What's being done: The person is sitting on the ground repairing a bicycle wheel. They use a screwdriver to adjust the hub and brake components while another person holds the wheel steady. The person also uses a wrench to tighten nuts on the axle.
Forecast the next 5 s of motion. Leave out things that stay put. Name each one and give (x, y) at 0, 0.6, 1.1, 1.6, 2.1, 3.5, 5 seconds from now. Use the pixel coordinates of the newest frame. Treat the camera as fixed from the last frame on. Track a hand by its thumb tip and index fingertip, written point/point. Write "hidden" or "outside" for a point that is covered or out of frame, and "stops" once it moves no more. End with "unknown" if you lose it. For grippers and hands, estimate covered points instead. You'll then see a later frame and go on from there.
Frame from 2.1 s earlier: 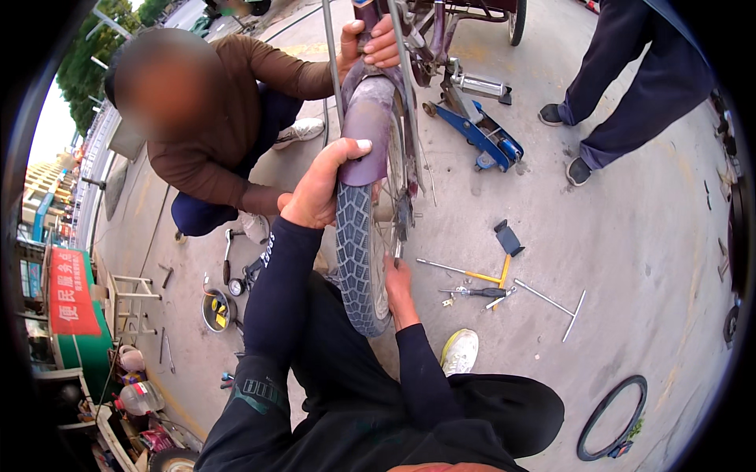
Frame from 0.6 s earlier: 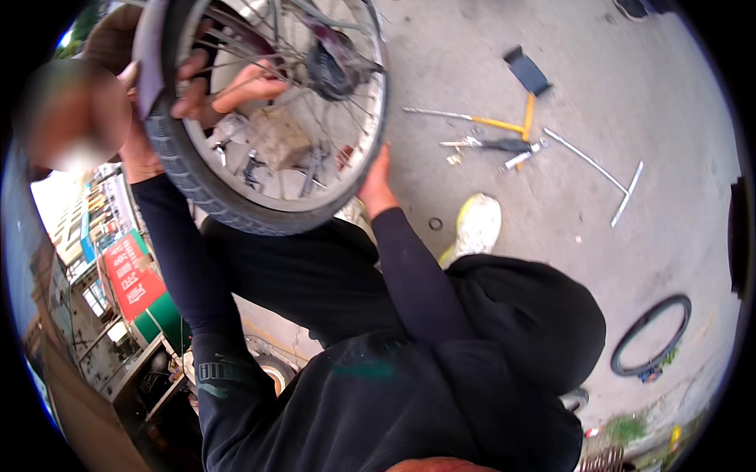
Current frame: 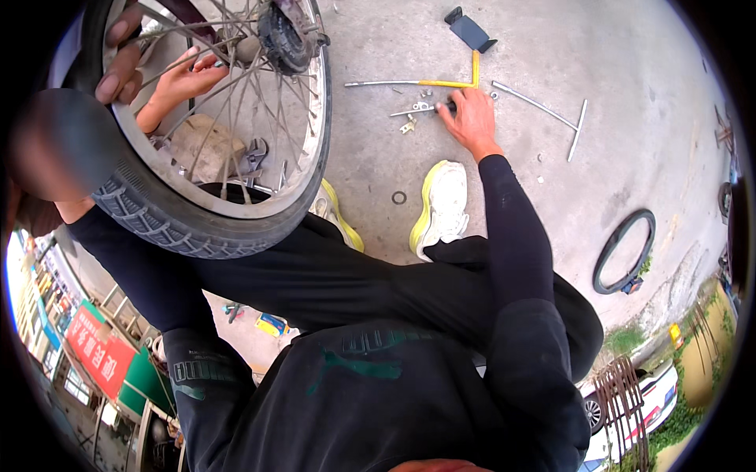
spoked wheel with black tire: (207, 106) (197, 108) (189, 92) (188, 91) (179, 99) (167, 110) (222, 98)
black drum brake plate: (283, 38) (264, 47) (256, 32) (245, 37) (229, 40) (122, 127) hidden
small metal axle nut: hidden (428, 94) (421, 107) (327, 36) (317, 32) (322, 33) hidden
black-handled screwdriver: (435, 109) (434, 126) stops
purple fender with front fork: hidden (77, 56) (79, 57) (80, 58) (74, 69) (86, 68) hidden
right hand: (442, 105)/(455, 99) (445, 113)/(446, 107) (428, 108)/(431, 105) (332, 26)/(332, 26) (323, 30)/(322, 25) (322, 32)/(320, 24) (353, 12)/(359, 5)

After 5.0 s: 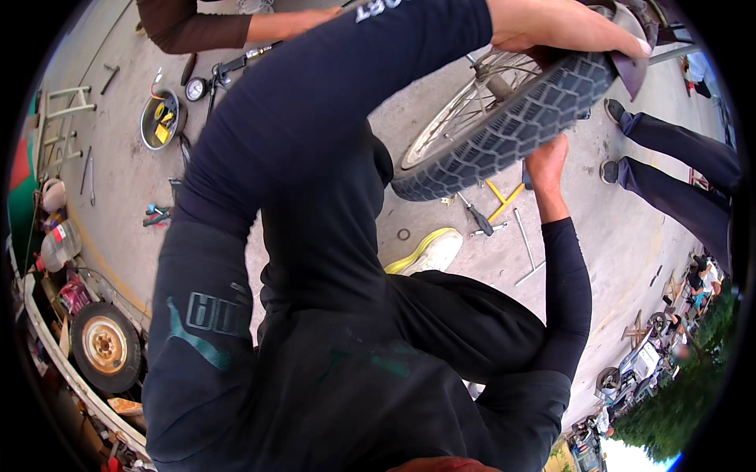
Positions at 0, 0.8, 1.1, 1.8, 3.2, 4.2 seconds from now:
spoked wheel with black tire: (508, 112) (533, 124) (529, 127) (525, 133) (417, 40) (513, 92)
black drum brake plate: hidden (524, 109) (534, 107) (516, 120) (451, 78) (540, 122)
purple fender with front fork: (630, 50) (612, 29) stops
left hand: (624, 63)/(604, 87) (318, 184)/(310, 176) (317, 171)/(311, 166) (445, 154)/(467, 124) (477, 100)/(557, 67) (479, 117)/(472, 71)
right hand: (526, 122)/(529, 120) (542, 135)/(543, 133) (545, 135)/(545, 131) (529, 136)/(529, 129) (465, 113)/(473, 91) (451, 114)/(459, 126)

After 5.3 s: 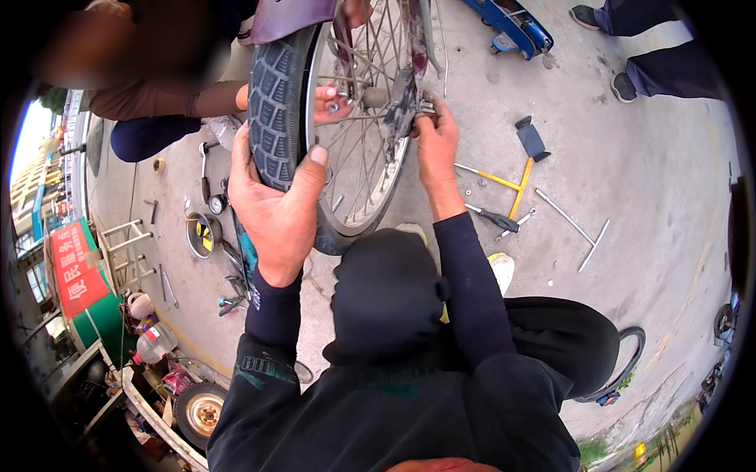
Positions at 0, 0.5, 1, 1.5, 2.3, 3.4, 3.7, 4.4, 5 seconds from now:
spoked wheel with black tire: (337, 112) (354, 105) (375, 93) (364, 64) (375, 96) (376, 84) (374, 89) (374, 89) (363, 99)
black drum brake plate: (403, 104) (390, 104) (374, 121) (383, 113) (434, 101) (435, 90) (433, 95) (434, 96) (426, 97)
small metal axle nut: (426, 107) (418, 103) (414, 102) (409, 101) hidden hidden hidden hidden (419, 94)
purple fender with front fork: (292, 17) (292, 17) outside outside outside outside outside outside outside
left hand: (315, 145)/(285, 118) (308, 108)/(285, 89) (323, 87)/(302, 63) (132, 63)/(286, 11) outside/(336, 6) outside outside outside outside
right hand: (421, 111)/(420, 93) (416, 105)/(418, 92) (434, 99)/(397, 78) (462, 87)/(399, 66) (459, 147)/(422, 124) (470, 69)/(436, 52) (463, 112)/(433, 96) (446, 83)/(420, 75) (419, 98)/(421, 82)

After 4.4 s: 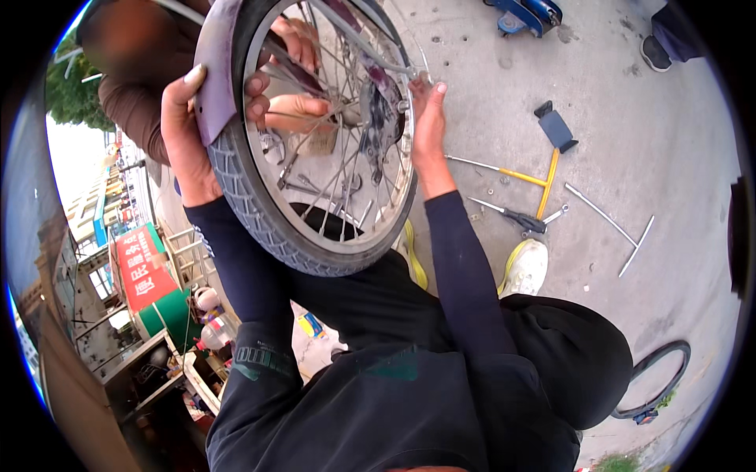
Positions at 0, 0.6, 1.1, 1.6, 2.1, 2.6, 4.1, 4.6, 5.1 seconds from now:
spoked wheel with black tire: (317, 130) (316, 137) (313, 138) (316, 136) (313, 136) (312, 140) (289, 182) (408, 98) (396, 107)
black drum brake plate: (379, 118) (376, 119) (373, 118) (376, 118) (375, 118) (374, 116) (392, 90) (443, 80) (400, 114)
purple fender with front fork: (217, 71) (227, 77) (225, 79) (229, 77) (225, 79) (229, 80) (209, 84) stops
left hand: (194, 65)/(266, 46) (204, 57)/(269, 43) (206, 58)/(280, 44) (207, 57)/(279, 42) (204, 58)/(271, 43) (205, 59)/(272, 40) (256, 131)/(227, 105) (465, 198)/(436, 160) (444, 185)/(449, 174)
right hand: (437, 81)/(419, 75) (407, 105)/(409, 87) (405, 98)/(405, 92) (403, 94)/(407, 88) (408, 101)/(405, 91) (414, 100)/(410, 89) (407, 84)/(406, 84) (448, 82)/(452, 76) (499, 88)/(487, 80)

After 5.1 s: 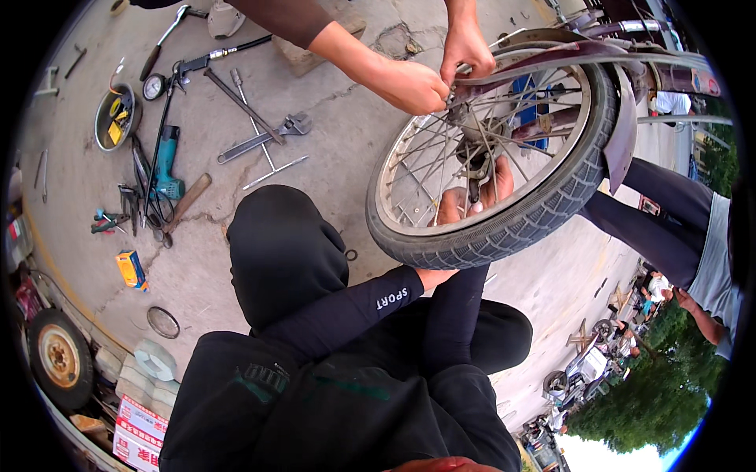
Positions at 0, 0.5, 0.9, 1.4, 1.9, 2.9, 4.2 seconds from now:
spoked wheel with black tire: (490, 153) (497, 153) (481, 145) (433, 96) (432, 104) (452, 102) (452, 102)
black drum brake plate: (478, 153) (482, 154) (486, 138) (470, 137) (478, 142) (499, 153) (497, 144)
left hand: (485, 229)/(477, 218) (481, 199)/(480, 196) (477, 207)/(470, 187) (444, 175)/(432, 165) (451, 173)/(447, 158) (501, 140)/(492, 143) (516, 116)/(513, 111)
right hand: (501, 173)/(493, 158) (488, 179)/(495, 156) (491, 152)/(484, 145) (471, 126)/(463, 125) (475, 132)/(468, 129) stops

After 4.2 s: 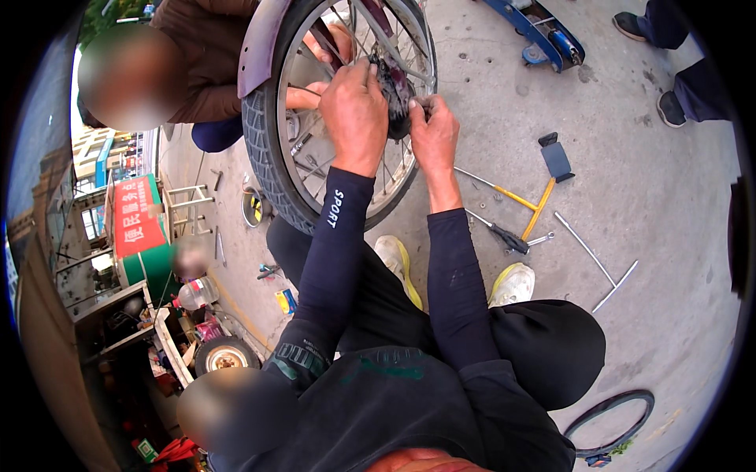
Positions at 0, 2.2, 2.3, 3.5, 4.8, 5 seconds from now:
left hand: (371, 71)/(369, 69) (367, 51)/(357, 39) (363, 52)/(353, 37) (372, 71)/(366, 67) (373, 69)/(359, 56) (372, 69)/(358, 50)
right hand: (413, 102)/(417, 103) (408, 98)/(414, 96) (409, 98)/(415, 96) (392, 50)/(383, 39) stops

